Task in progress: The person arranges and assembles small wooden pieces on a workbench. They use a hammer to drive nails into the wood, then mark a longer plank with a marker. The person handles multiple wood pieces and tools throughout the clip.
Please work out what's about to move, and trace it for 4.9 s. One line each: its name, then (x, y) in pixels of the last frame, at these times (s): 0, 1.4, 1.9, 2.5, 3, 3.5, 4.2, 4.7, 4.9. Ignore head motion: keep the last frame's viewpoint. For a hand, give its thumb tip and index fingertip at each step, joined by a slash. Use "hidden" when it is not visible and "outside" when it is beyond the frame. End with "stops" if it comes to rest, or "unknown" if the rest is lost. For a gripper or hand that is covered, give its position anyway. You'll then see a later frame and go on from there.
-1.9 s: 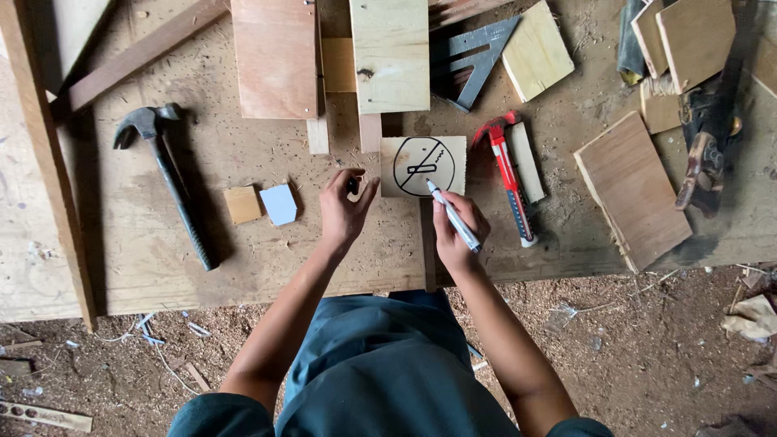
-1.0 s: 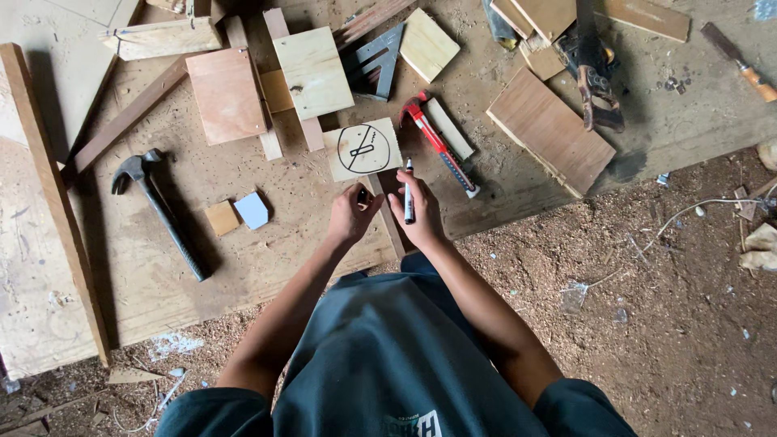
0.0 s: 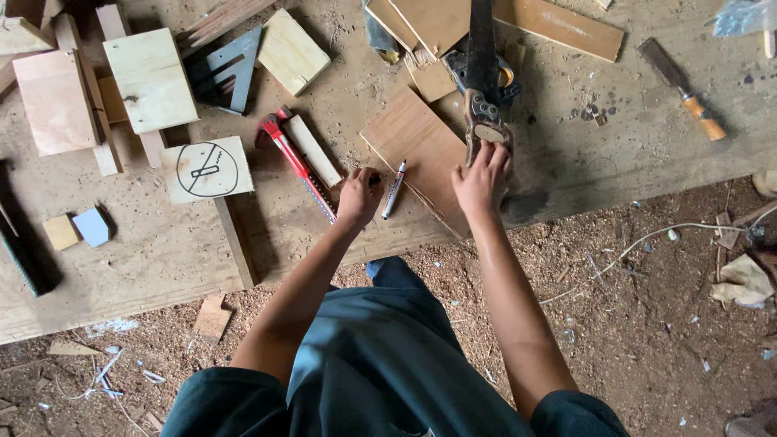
black marker cap: (373, 180) (409, 190) stops
wooden no-smoking sign on a stick: (206, 170) (206, 170) (206, 170) (206, 170) (206, 170) (249, 187) (281, 179) (286, 178) (297, 182)
hand saw with worn wooden handle: (482, 67) (58, 211) outside outside stops
left hand: (382, 184)/(378, 173) (44, 311)/(68, 302) outside (112, 266)/(109, 261) (256, 239)/(254, 234) (250, 234)/(249, 231) (247, 198)/(253, 197) (251, 196)/(256, 196) (241, 197)/(247, 199)
right hand: (458, 170)/(482, 146) (59, 314)/(52, 304) outside (126, 272)/(123, 257) (272, 233)/(279, 231) (281, 221)/(280, 247) (322, 204)/(322, 207) (322, 201)/(325, 208) (347, 195)/(349, 200)

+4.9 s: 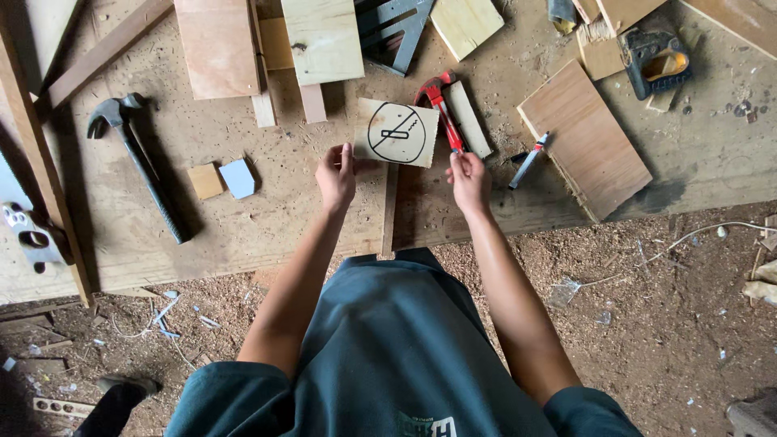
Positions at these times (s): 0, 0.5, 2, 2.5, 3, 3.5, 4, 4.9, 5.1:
white marker pen: (528, 160) (545, 167) (419, 151) (443, 138) (449, 128) (452, 122) (464, 119) (517, 109) (524, 126)
black marker cap: (517, 157) (517, 157) (410, 157) (433, 146) (435, 137) (437, 126) (452, 122) (506, 114) (515, 127)
wooden no-smoking sign on a stick: (396, 134) (396, 134) (396, 134) (402, 134) (396, 132) (384, 132) (398, 120) (444, 114) (464, 122)
left hand: (347, 146)/(348, 149) (463, 179)/(458, 177) (356, 172)/(338, 156) (372, 160)/(356, 154) (365, 155)/(363, 159) (368, 154)/(356, 145) (390, 150)/(368, 131) (428, 136)/(407, 105) (443, 146)/(429, 105)
right hand: (452, 157)/(451, 163) (527, 170)/(542, 173) (403, 161)/(411, 158) (427, 146)/(438, 152) (431, 136)/(436, 143) (433, 128)/(439, 137) (446, 126)/(453, 126) (499, 120)/(507, 116) (507, 134)/(519, 135)

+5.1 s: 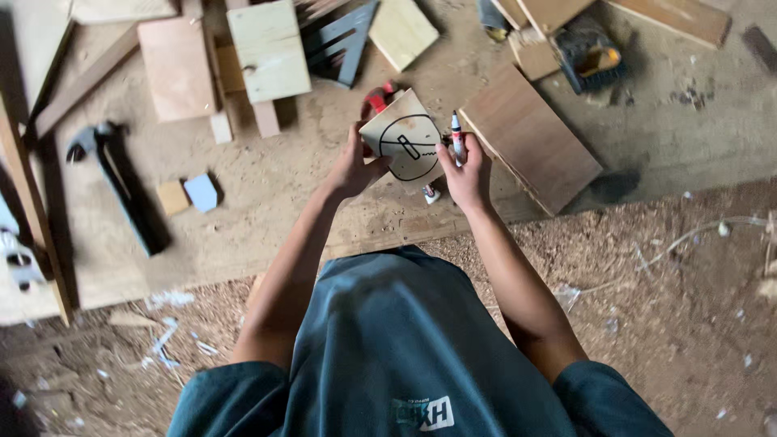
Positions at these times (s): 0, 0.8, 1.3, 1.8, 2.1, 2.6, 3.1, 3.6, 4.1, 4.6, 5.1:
white marker pen: (456, 138) (566, 252) (584, 206) (597, 200) (591, 193) (595, 189) (578, 182) (578, 183) (596, 177) (585, 183) (579, 184)
black marker cap: (446, 140) (556, 247) (574, 203) (588, 196) (582, 193) (585, 189) (586, 185) (587, 180) (588, 175) (573, 177) (539, 156)
wooden no-smoking sign on a stick: (406, 140) (534, 216) (545, 177) (557, 169) (557, 165) (562, 165) (554, 161) (550, 164) (541, 151) (555, 147) (555, 147)
left hand: (389, 162)/(373, 127) (526, 193)/(539, 167) (528, 160)/(537, 126) (529, 154)/(542, 132) (510, 164)/(528, 140) (530, 159)/(535, 148) (526, 158)/(532, 147) (518, 159)/(523, 149) (509, 158)/(508, 144) (547, 183)/(544, 173) (524, 162)/(528, 154)
right hand: (439, 146)/(453, 147) (541, 244)/(542, 245) (557, 206)/(557, 211) (572, 195)/(573, 205) (568, 192)/(569, 202) (570, 189)/(569, 199) (556, 184)/(566, 180) (555, 184)/(570, 183) (573, 176)/(578, 184) (562, 183)/(559, 187) (565, 185)/(557, 186)

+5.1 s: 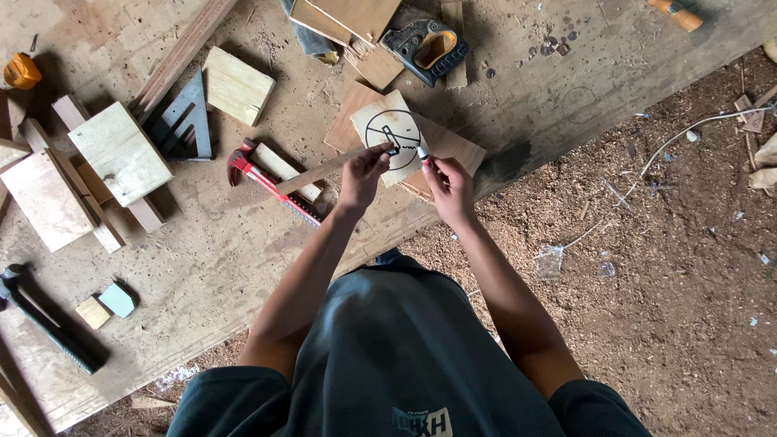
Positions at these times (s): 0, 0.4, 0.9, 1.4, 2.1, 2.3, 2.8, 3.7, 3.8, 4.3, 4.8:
white marker pen: (429, 164) (424, 181) (416, 180) (443, 155) (424, 151) hidden hidden (419, 206) stops
black marker cap: (392, 149) (399, 169) (401, 172) (440, 143) (423, 144) hidden hidden (418, 169) stops
wooden no-smoking sign on a stick: (391, 137) (391, 137) (391, 137) (389, 143) (372, 103) (376, 86) (443, 120) (523, 37) (526, 32) outside outside
left hand: (386, 159)/(390, 149) (395, 168)/(400, 165) (392, 171)/(395, 172) (368, 182)/(357, 153) (363, 149)/(353, 145) (382, 142)/(369, 142) (419, 187)/(407, 169) (507, 110)/(491, 95) (513, 98)/(498, 86) (506, 51)/(496, 40) outside
right hand: (425, 168)/(423, 170) (413, 182)/(416, 171) (412, 182)/(415, 173) (441, 163)/(444, 161) (401, 166)/(403, 158) (391, 159)/(393, 145) (418, 200)/(423, 172) (560, 80)/(554, 76) (563, 67)/(557, 63) (557, 8)/(550, 2) outside

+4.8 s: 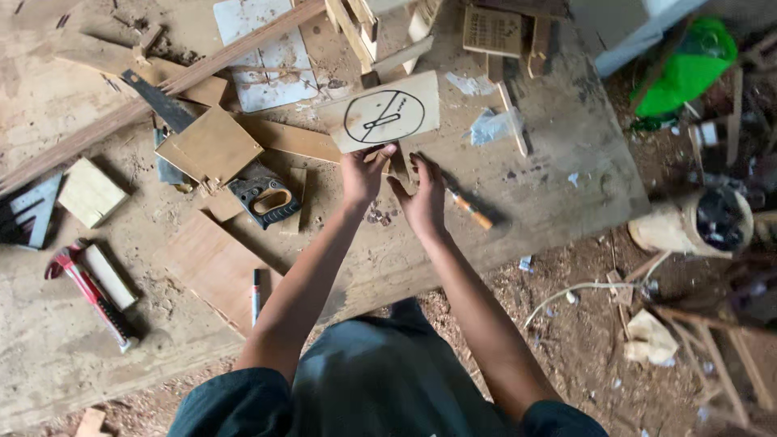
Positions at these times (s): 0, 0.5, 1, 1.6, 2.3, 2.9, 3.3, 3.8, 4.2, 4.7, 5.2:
wooden no-smoking sign on a stick: (385, 115) (442, 79) (436, 83) (446, 84) (416, 73) (416, 73) (416, 73) (416, 73) hidden hidden hidden
left hand: (393, 149)/(389, 141) (439, 107)/(433, 104) (435, 115)/(426, 120) (441, 121)/(431, 125) (345, 221)/(363, 188) (215, 343)/(241, 296) (131, 417)/(145, 367) outside/(122, 411) (83, 404)/(97, 387) outside/(7, 360) outside
right hand: (392, 182)/(412, 160) (433, 121)/(435, 116) (435, 123)/(437, 119) (437, 130)/(440, 129) (379, 203)/(361, 200) (241, 326)/(223, 307) (133, 398)/(119, 388) (159, 398)/(162, 379) (125, 348)/(137, 336) (15, 347)/(31, 335) outside/(28, 321)

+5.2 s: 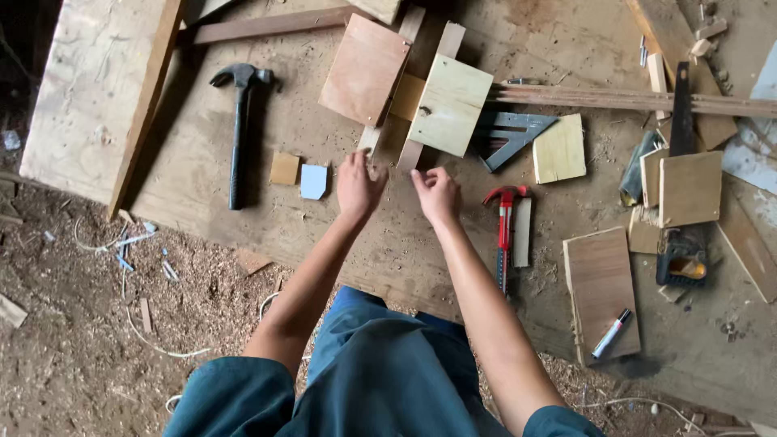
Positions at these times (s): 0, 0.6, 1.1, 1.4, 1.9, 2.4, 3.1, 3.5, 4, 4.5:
wooden assembly of two panels on sticks: (407, 93) (412, 111) (406, 161) (401, 165) (398, 176) stops
small brown wooden square: (284, 169) (284, 169) (284, 169) (284, 169) (284, 169) (274, 190) (345, 201) (442, 254) (491, 253) (492, 274)
small pale blue wooden piece: (313, 181) (313, 181) (313, 181) (313, 181) (313, 181) (296, 207) (380, 214) (476, 279) (527, 266) (517, 252)
left hand: (387, 171)/(367, 154) (386, 164)/(366, 158) (386, 215)/(366, 209) (382, 217)/(360, 212) (309, 201)/(303, 197) (286, 202)/(272, 173) (348, 171)/(359, 166) (456, 237)/(449, 232) (513, 260)/(504, 243) (505, 249)/(498, 238)
right hand: (415, 176)/(429, 180) (405, 171)/(425, 173) (401, 218)/(423, 216) (397, 221)/(419, 219) (365, 228)/(380, 228) (313, 207)/(303, 175) (367, 219)/(393, 198) (454, 273)/(496, 260) (503, 275)/(540, 246) (533, 258)/(534, 253)

